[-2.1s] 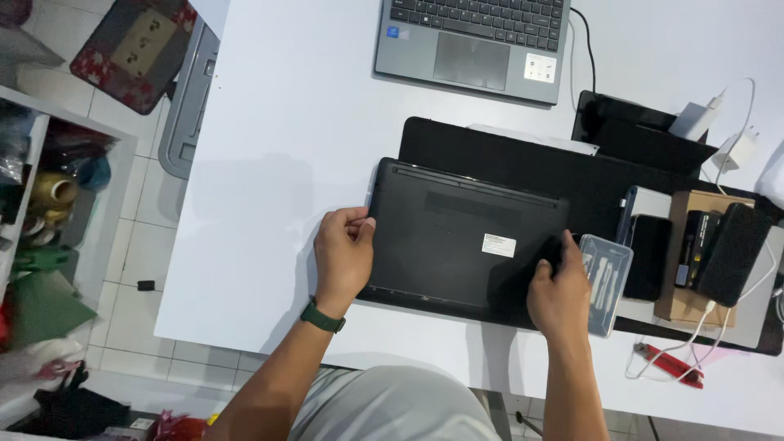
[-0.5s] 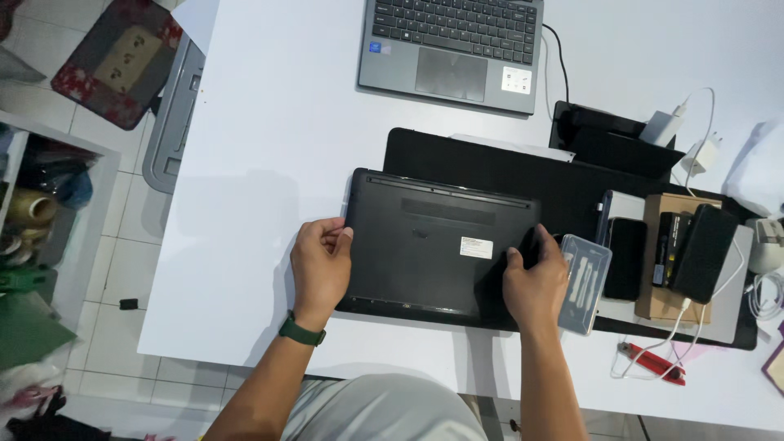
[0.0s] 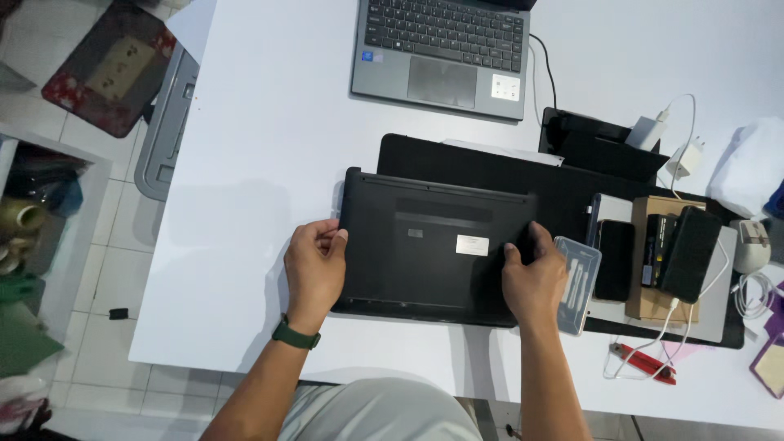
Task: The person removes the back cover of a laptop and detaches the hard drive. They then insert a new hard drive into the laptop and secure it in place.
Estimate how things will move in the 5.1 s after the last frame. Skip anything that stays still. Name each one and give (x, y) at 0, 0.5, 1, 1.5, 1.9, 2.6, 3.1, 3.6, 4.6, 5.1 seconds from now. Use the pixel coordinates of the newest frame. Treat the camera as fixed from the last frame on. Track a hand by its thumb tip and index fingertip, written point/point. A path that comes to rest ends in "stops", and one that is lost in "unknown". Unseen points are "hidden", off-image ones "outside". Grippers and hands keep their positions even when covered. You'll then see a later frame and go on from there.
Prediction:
black laptop back cover: (439, 247) (435, 245) (430, 249) (314, 190) (220, 191) (232, 202) (237, 205) (245, 203) stops
left hand: (343, 234)/(335, 226) (332, 232)/(324, 224) (318, 240)/(309, 227) (187, 211)/(176, 202) (129, 272)/(121, 271) (183, 296)/(176, 296) (190, 297)/(184, 299) (249, 294)/(233, 298) (345, 288)/(333, 264) (340, 290)/(335, 269)
right hand: (511, 247)/(535, 224) (515, 250)/(536, 221) (511, 255)/(532, 224) (419, 156)/(416, 111) (296, 98)/(263, 75) (263, 107)/(241, 87) (271, 115)/(249, 89) (400, 201)/(396, 168) (395, 344)/(394, 308) (401, 337)/(401, 301)

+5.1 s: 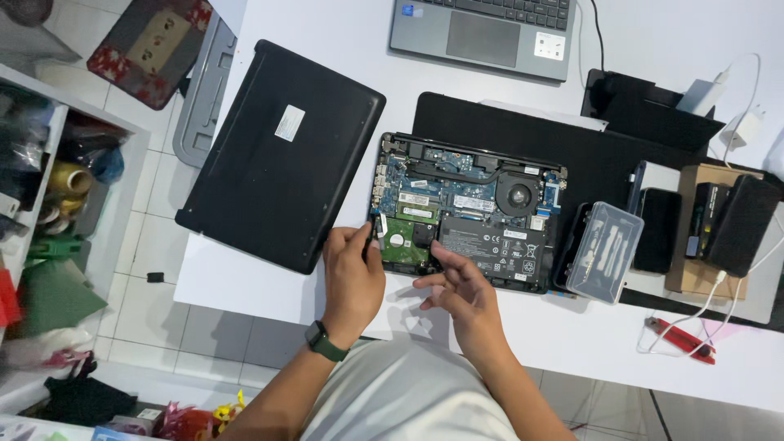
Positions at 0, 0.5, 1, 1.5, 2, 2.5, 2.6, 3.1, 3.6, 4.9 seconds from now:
green hard drive: (405, 241) (407, 242) (405, 243) (404, 242) (404, 241) (404, 248) (406, 250) (411, 259) stops
white ribbon cable: (383, 223) (383, 223) (382, 220) (383, 222) (383, 223) (383, 232) (383, 235) (386, 246) (383, 245) (378, 239)
left hand: (373, 243)/(368, 224) (381, 252)/(374, 227) (371, 253)/(373, 227) (375, 249)/(372, 226) (370, 224)/(376, 210) (372, 230)/(374, 225) (373, 232)/(374, 228) (375, 244)/(378, 235) (375, 254)/(367, 236) (371, 242)/(373, 226)
right hand: (434, 289)/(435, 255) (435, 294)/(433, 254) (436, 296)/(435, 255) (437, 271)/(435, 247) (421, 225)/(415, 221) (426, 233)/(418, 230) (426, 236)/(419, 233) (387, 269)/(397, 267) (385, 272)/(390, 263) (441, 274)/(453, 258)

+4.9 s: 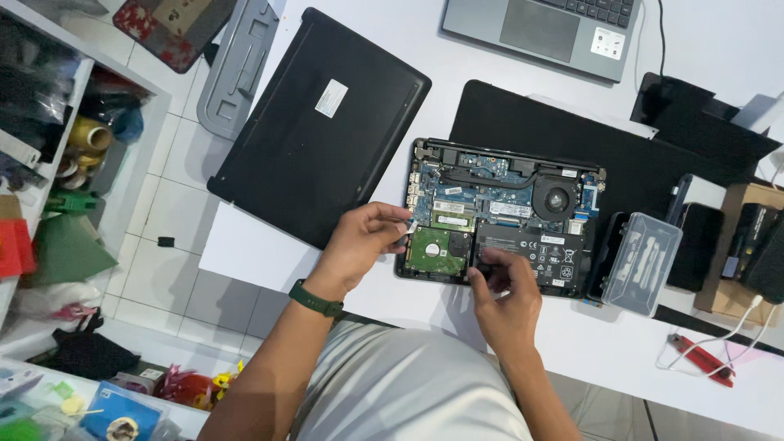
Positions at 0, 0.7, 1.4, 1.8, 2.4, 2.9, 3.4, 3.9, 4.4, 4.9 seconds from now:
left hand: (405, 229)/(408, 213) (400, 242)/(408, 231) (404, 281)/(414, 224) (411, 278)/(413, 227) (421, 279)/(412, 228) (411, 245)/(408, 227) stops
right hand: (473, 270)/(488, 254) (467, 272)/(479, 259) (449, 288)/(456, 230) (449, 285)/(454, 231) (449, 283)/(457, 233) (460, 246)/(458, 232) (459, 237)/(454, 228) (459, 237)/(454, 227) (458, 237)/(452, 228) (455, 238)/(448, 229)

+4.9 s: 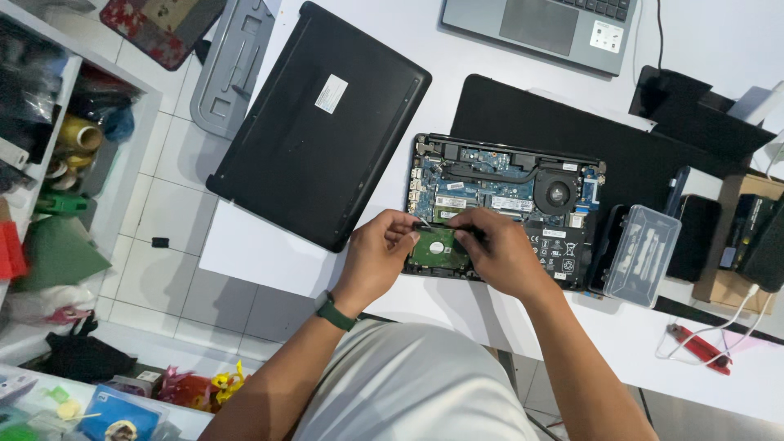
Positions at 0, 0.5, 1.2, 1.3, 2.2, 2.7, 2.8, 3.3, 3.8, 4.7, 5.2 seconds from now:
white ribbon cable: (423, 223) (416, 223) (408, 224) (407, 222) (414, 237) stops
left hand: (414, 237)/(413, 223) (416, 218)/(422, 209) (397, 237)/(400, 226) (394, 235)/(397, 222) (409, 256)/(404, 252) (410, 261)/(404, 240) (408, 261)/(403, 240) (407, 253)/(405, 235) (417, 248)/(409, 234) (405, 251)/(404, 240) (406, 253)/(405, 243)
right hand: (458, 233)/(451, 225) (456, 233)/(448, 226) (457, 229)/(446, 227) (457, 231)/(447, 229) (456, 233)/(450, 232) (458, 233)/(448, 230) (458, 233)/(449, 231) (466, 242)/(466, 231) (460, 257)/(472, 233) (463, 272)/(484, 242) (458, 281)/(484, 247)

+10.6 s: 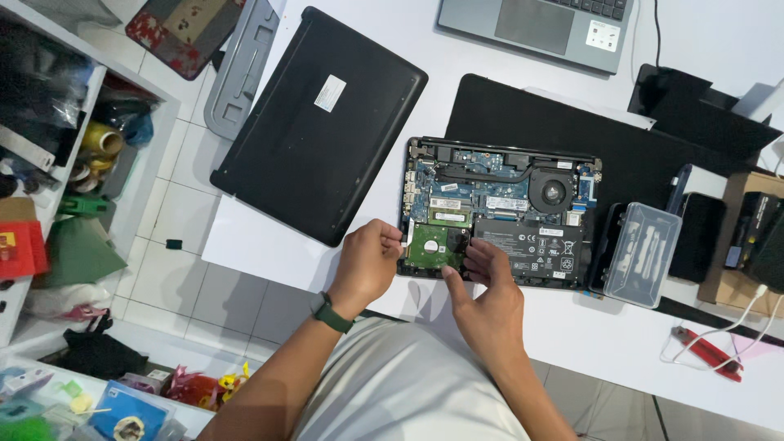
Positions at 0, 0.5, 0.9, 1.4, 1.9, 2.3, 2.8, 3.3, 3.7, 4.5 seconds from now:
left hand: (396, 248)/(398, 239) (404, 247)/(404, 233) (400, 258)/(405, 246) (396, 246)/(400, 235) (395, 245)/(399, 235) (397, 246)/(400, 236) (398, 248)/(402, 236) (401, 253)/(403, 233) (412, 274)/(414, 213) (404, 274)/(421, 228)
right hand: (446, 272)/(476, 244) (444, 271)/(474, 246) (443, 271)/(474, 245) (446, 270)/(476, 246) (445, 273)/(477, 246) (444, 273)/(477, 244) (446, 271)/(477, 246) (448, 274)/(478, 247) (456, 267)/(469, 226) (452, 284)/(450, 226)

